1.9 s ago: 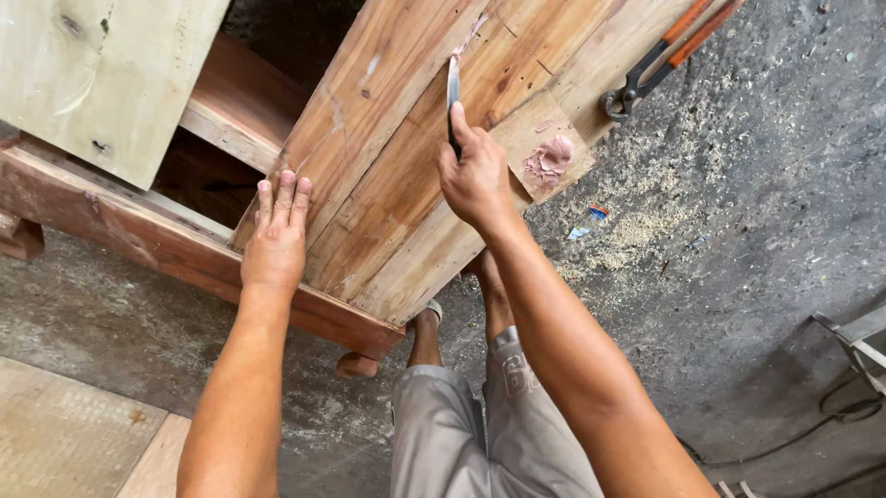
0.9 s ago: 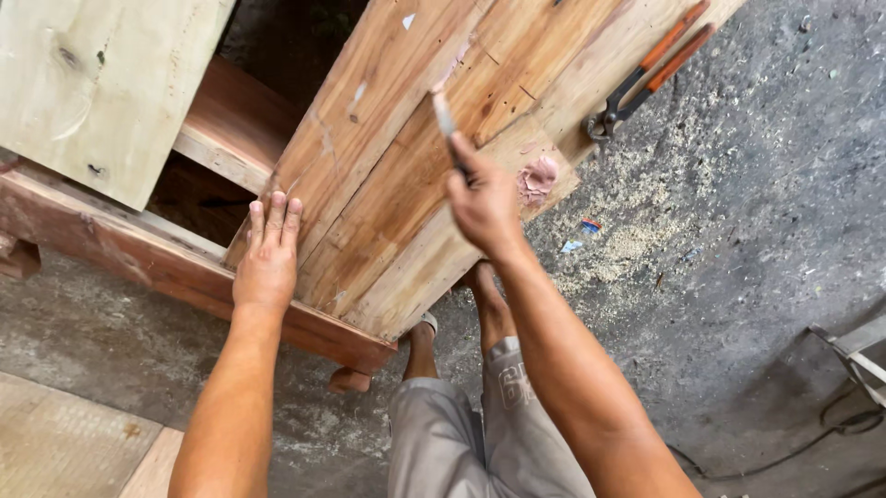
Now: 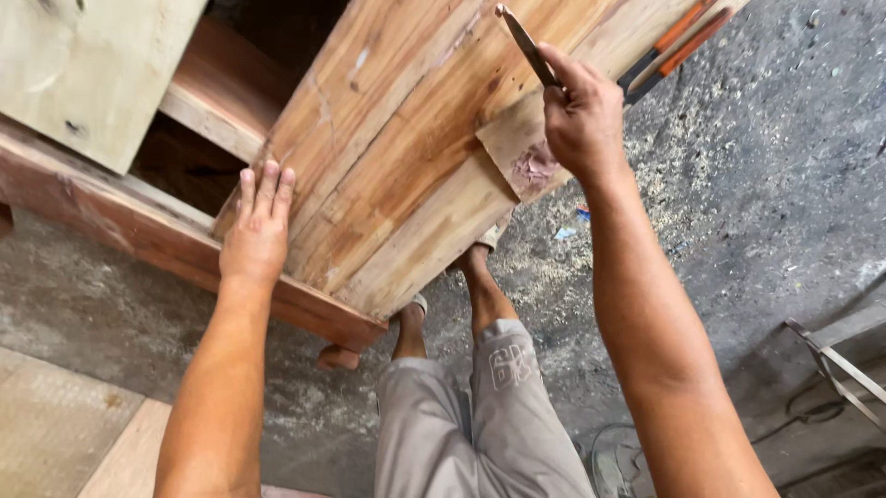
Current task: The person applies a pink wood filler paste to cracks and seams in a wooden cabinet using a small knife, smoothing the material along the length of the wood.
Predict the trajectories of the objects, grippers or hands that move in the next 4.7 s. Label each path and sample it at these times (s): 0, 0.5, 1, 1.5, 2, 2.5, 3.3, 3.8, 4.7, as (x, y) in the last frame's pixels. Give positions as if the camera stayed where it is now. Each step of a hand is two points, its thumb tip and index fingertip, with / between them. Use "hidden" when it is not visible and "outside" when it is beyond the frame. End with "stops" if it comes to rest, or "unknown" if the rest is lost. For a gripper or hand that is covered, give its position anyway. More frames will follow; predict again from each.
small knife with dark handle: (534, 55) (523, 72) (540, 43) (511, 67) (450, 112) (438, 119) (402, 173) (413, 148) (370, 188)
right hand: (555, 91)/(543, 51) (560, 78)/(536, 48) (558, 74)/(533, 43) (516, 100)/(499, 69) (462, 148)/(457, 103) (448, 160)/(444, 117) (416, 206)/(412, 165) (427, 194)/(416, 151) (377, 218)/(373, 180)

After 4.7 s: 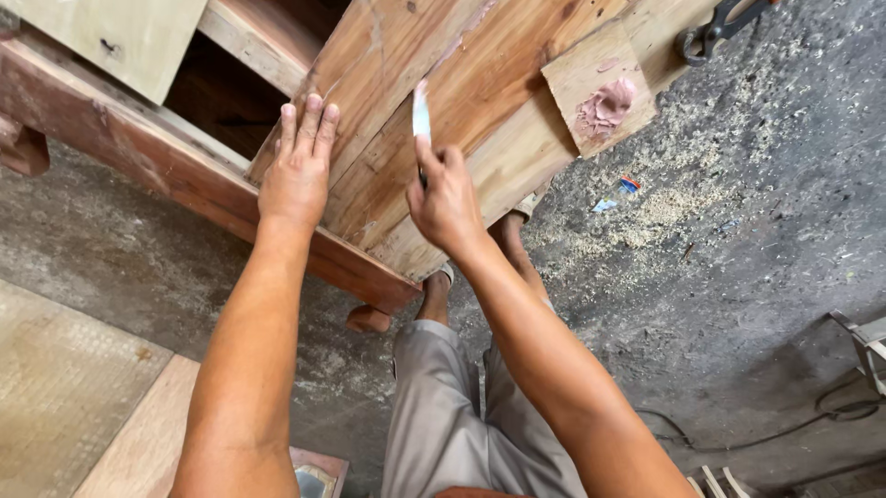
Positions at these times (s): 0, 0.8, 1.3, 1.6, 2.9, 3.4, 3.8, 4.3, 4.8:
small knife with dark handle: (422, 134) (561, 6) (558, 19) (451, 126) (628, 157) (647, 137) (601, 128) (460, 129) (436, 144)
left hand: (307, 161)/(332, 113) (307, 162)/(334, 114) (309, 159)/(336, 113) (306, 159)/(334, 111) (398, 187)/(398, 126) (552, 125)/(574, 89) (492, 158)/(492, 108) (309, 204)/(214, 192) (315, 213)/(215, 188)
right hand: (425, 168)/(427, 125) (537, 72)/(550, 16) (541, 79)/(559, 32) (482, 156)/(475, 107) (630, 197)/(631, 161) (653, 176)/(651, 141) (605, 174)/(604, 140) (473, 170)/(471, 138) (443, 172)/(448, 138)

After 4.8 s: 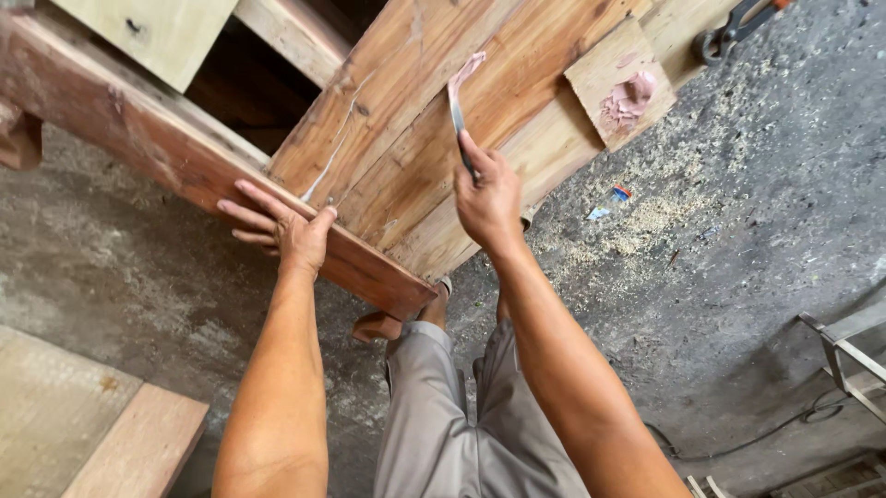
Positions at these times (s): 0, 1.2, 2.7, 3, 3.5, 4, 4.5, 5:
small knife with dark handle: (460, 131) (475, 134) (400, 164) (480, 97) (436, 161) (458, 157) (487, 125) (420, 161)
left hand: (333, 208)/(234, 185) (327, 215)/(233, 183) (327, 212)/(234, 185) (328, 212)/(234, 182) (327, 194)/(230, 178) (353, 127)/(244, 105) (364, 142)/(266, 99) (293, 177)/(209, 173)
right hand: (467, 158)/(471, 126) (481, 159)/(481, 127) (405, 208)/(406, 173) (465, 149)/(466, 118) (442, 185)/(431, 151) (468, 202)/(463, 176) (493, 149)/(494, 124) (443, 187)/(437, 165)

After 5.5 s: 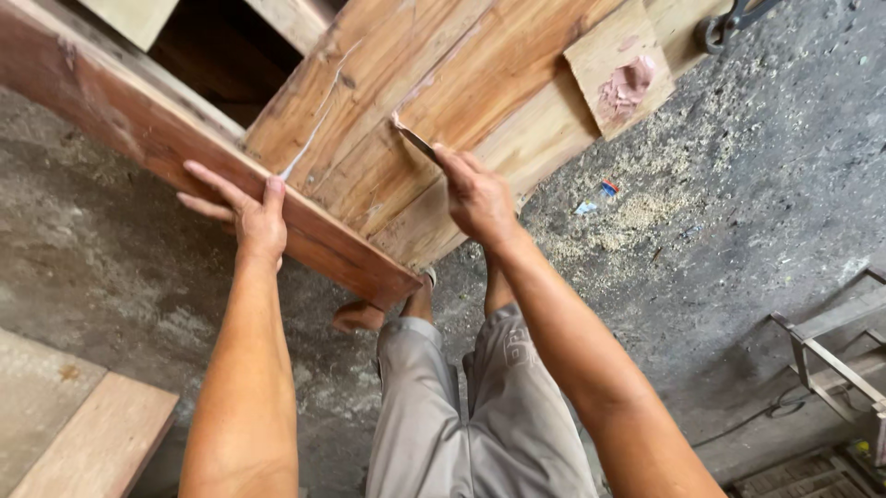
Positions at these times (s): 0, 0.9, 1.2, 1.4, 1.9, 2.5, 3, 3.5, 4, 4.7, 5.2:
small knife with dark handle: (428, 149) (442, 120) (453, 120) (412, 134) (391, 197) (375, 162) (359, 177) (373, 158) (365, 187) (310, 222) (379, 172)
left hand: (276, 182)/(183, 170) (282, 177)/(188, 167) (277, 173)/(179, 166) (277, 176)/(178, 169) (277, 176)/(177, 169) (267, 179)/(168, 174) stops
right hand: (463, 163)/(452, 139) (453, 156)/(448, 123) (449, 152)/(443, 119) (424, 157)/(415, 118) (411, 199)/(393, 175) (389, 207)/(383, 169) (373, 211)/(362, 175) (373, 209)/(364, 176) (368, 220)/(367, 191) (323, 250)/(318, 223) (383, 199)/(373, 179)

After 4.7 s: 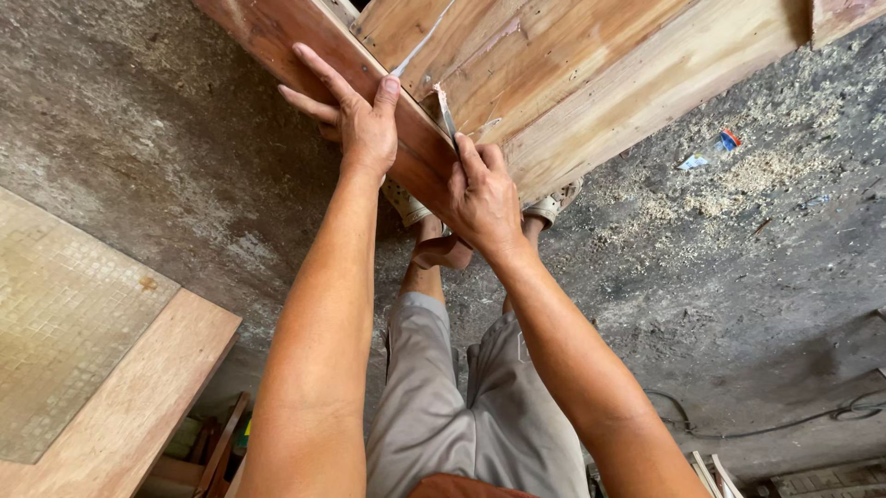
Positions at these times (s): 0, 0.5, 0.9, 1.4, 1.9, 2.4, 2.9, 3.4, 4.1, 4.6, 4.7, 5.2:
small knife with dark handle: (451, 129) (538, 82) (576, 68) (558, 49) (564, 46) (645, 20) outside (596, 27) (595, 24) (557, 74) (612, 25) (619, 3)
left hand: (394, 74)/(296, 48) (396, 77)/(298, 51) (403, 76)/(305, 45) (405, 76)/(305, 43) (401, 71)/(300, 37) (410, 74)/(311, 38) (401, 83)/(306, 46) (402, 80)/(306, 45) (402, 77)/(303, 45) (399, 80)/(301, 48) (398, 81)/(301, 48) (386, 82)/(291, 46)
right hand: (458, 163)/(460, 131) (533, 115)/(529, 90) (557, 114)/(554, 74) (561, 111)/(569, 69) (572, 77)/(581, 29) (615, 70)/(635, 16) (681, 15)/outside (595, 79)/(611, 38) (588, 81)/(594, 38) (557, 114)/(561, 73) (591, 83)/(607, 39) (608, 68)/(625, 15)

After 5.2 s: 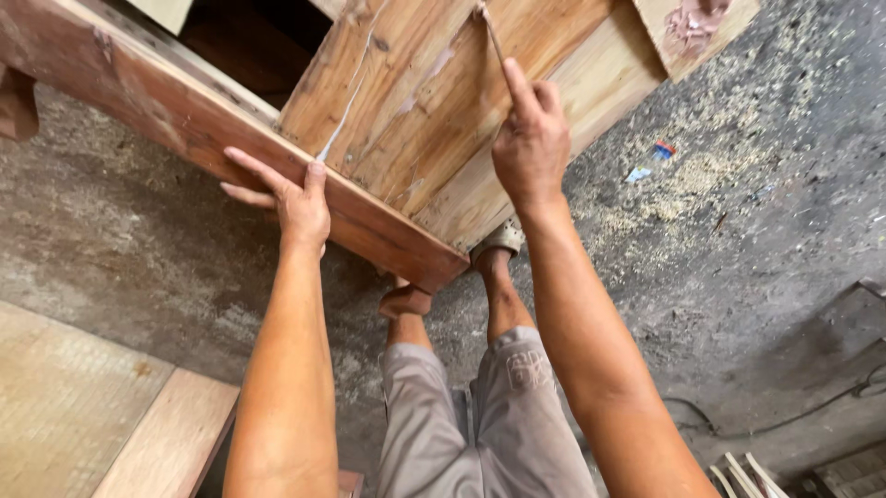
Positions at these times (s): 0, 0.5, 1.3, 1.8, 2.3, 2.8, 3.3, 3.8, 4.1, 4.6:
small knife with dark handle: (501, 58) (472, 90) (533, 30) (527, 27) (534, 27) (563, 13) (552, 7) (548, 11) (416, 139) (558, 5)
right hand: (512, 115)/(508, 68) (484, 142)/(477, 94) (539, 90)/(547, 30) (530, 92)/(526, 39) (536, 99)/(542, 39) (553, 78)/(560, 15) (529, 70)/(537, 11) (516, 65)/(535, 3) (427, 187)/(426, 132) (576, 52)/(565, 4)

